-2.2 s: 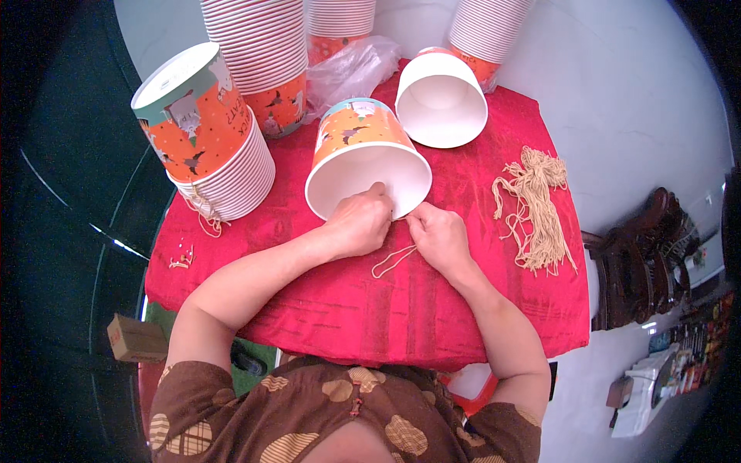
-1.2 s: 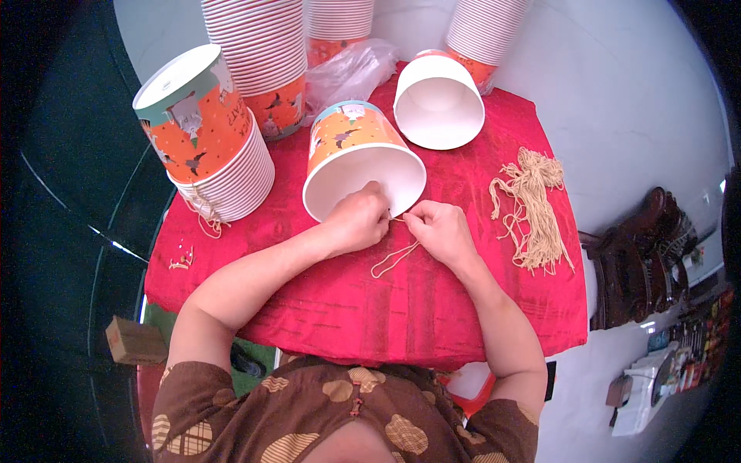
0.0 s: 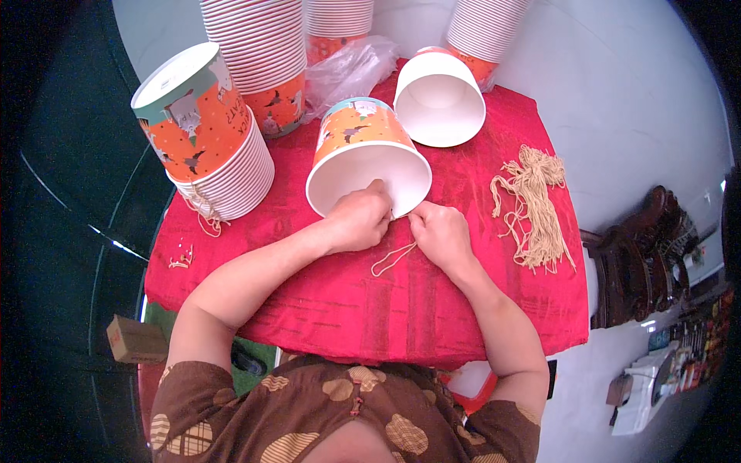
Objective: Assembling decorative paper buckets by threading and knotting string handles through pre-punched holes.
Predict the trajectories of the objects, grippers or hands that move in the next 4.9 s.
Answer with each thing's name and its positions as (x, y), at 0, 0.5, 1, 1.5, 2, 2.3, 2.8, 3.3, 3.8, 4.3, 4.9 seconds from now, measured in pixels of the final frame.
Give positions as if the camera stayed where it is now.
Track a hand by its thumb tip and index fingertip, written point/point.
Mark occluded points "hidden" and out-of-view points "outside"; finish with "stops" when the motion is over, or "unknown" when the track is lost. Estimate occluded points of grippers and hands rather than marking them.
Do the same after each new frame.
orange Halloween paper bucket: (367, 153) (367, 153) (371, 162) (404, 183) (410, 175) (387, 111) (353, 70) (327, 58) (347, 78) (364, 93) (372, 99)
piece of twine: (391, 258) (391, 258) (400, 248) (422, 262) (426, 260) (453, 211) (364, 135) (324, 141) (339, 157) (350, 170) (356, 177)
left hand: (382, 220)/(380, 219) (380, 222)/(377, 218) (393, 233)/(384, 225) (366, 214)/(337, 188) (355, 190)/(346, 197) (333, 140)/(341, 153) (344, 117)/(359, 121) (332, 113)/(341, 120) (343, 127)/(350, 134) (354, 140)/(361, 147) (361, 145)/(367, 152)
right hand: (415, 214)/(415, 214) (410, 213)/(411, 213) (430, 191)/(431, 197) (464, 181)/(468, 176) (466, 184)/(470, 175) (446, 190)/(460, 170) (397, 225)/(401, 221) (414, 212)/(403, 221) (466, 186)/(448, 200) (457, 185)/(449, 187) (455, 183)/(447, 173)

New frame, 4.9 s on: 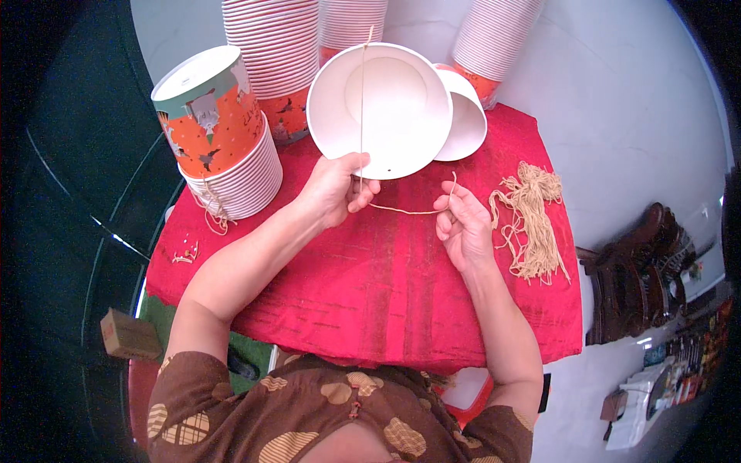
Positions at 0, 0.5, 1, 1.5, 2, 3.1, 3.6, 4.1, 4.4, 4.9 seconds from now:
orange Halloween paper bucket: (380, 111) (378, 113) (386, 127) (396, 136) (399, 144) (400, 146) (402, 149) (404, 146) (414, 155) (435, 146)
piece of twine: (361, 185) (367, 188) (371, 194) (372, 203) (375, 207) (377, 211) (378, 212) (381, 202) (394, 196) (423, 206)
left hand: (368, 154)/(373, 162) (365, 160)/(377, 171) (366, 170)/(392, 188) (364, 169)/(395, 204) (370, 176)/(399, 211) (369, 177)/(401, 213) (370, 179)/(402, 215) (376, 179)/(398, 201) (389, 186)/(398, 202) (426, 240)/(414, 246)
right hand: (455, 194)/(447, 184) (448, 198)/(440, 201) (415, 218)/(414, 218) (417, 221)/(419, 221) (416, 222)/(419, 224) (414, 222)/(419, 224) (418, 219)/(420, 220) (421, 216)/(414, 228) (424, 211)/(421, 227) (438, 203)/(433, 220)

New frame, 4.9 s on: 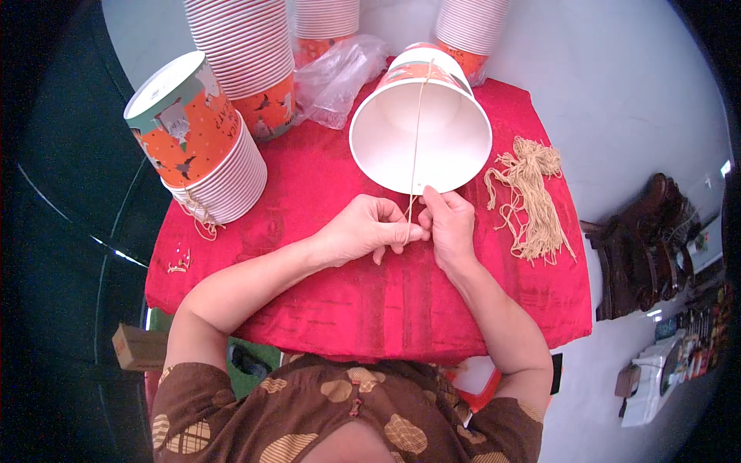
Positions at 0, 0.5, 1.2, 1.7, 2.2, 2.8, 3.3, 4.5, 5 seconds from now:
orange Halloween paper bucket: (420, 126) (384, 136) (347, 166) (343, 167) (348, 164) (364, 162) (360, 165) stops
piece of twine: (412, 191) (382, 212) (355, 204) (354, 210) (361, 210) (371, 213) (374, 210) (353, 230) (357, 238)
left hand: (417, 227)/(406, 234) (404, 210)/(394, 211) (372, 214)/(375, 205) (375, 217)/(374, 215) (376, 216)/(374, 214) (382, 220)/(378, 217) (387, 220)/(382, 225) (391, 230)/(386, 229) (387, 229)/(385, 229)
right hand: (429, 187)/(425, 205) (410, 199)/(404, 213) (392, 215)/(387, 227) (392, 214)/(385, 224) (402, 213)/(409, 223) (407, 210)/(407, 223) (403, 224)/(404, 233) (376, 250)/(375, 247) (404, 223)/(402, 207)

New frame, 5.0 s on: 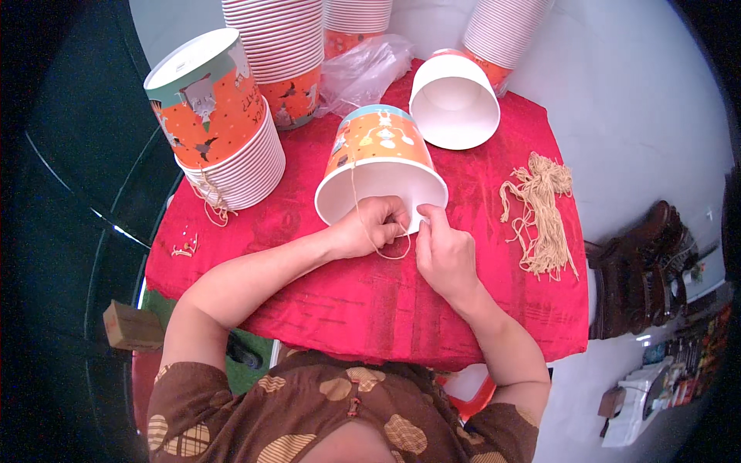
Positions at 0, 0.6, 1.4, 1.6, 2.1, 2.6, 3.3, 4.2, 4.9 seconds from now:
left hand: (402, 231)/(401, 231) (405, 230)/(401, 229) (404, 225)/(397, 226) (402, 227)/(395, 228) (398, 225)/(398, 220) (397, 222)/(401, 212) (396, 221)/(393, 212) (392, 217)/(387, 214) (391, 223)/(384, 224)
right hand: (422, 227)/(421, 212) (413, 224)/(416, 222) (406, 235)/(411, 236) (407, 235)/(410, 234) (419, 219)/(416, 211) (414, 217)/(411, 208) (415, 216)/(410, 205) (407, 233)/(410, 230) (408, 238)/(412, 236)

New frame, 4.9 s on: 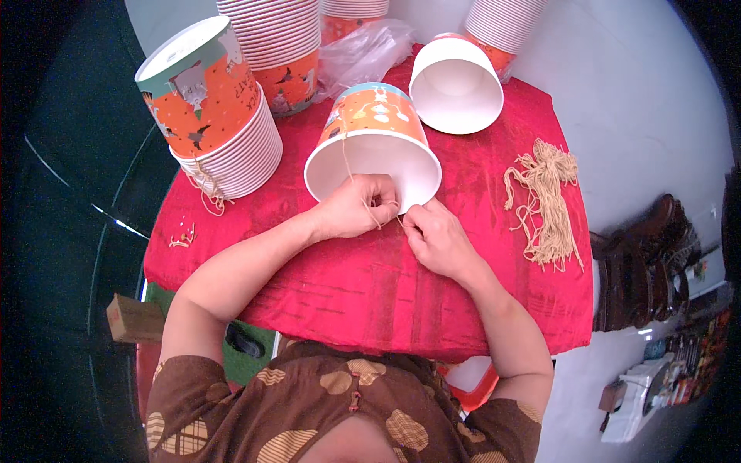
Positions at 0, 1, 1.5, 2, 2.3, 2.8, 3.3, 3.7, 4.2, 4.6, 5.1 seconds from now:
right hand: (410, 225)/(414, 223) (413, 221)/(413, 217) (410, 217)/(412, 217) (407, 223)/(412, 223) (412, 224)/(416, 224) (426, 212)/(435, 217) (411, 217)/(411, 208) (409, 219)/(413, 214) (401, 220)/(404, 215) (397, 216)/(403, 214) (400, 213)/(405, 218)

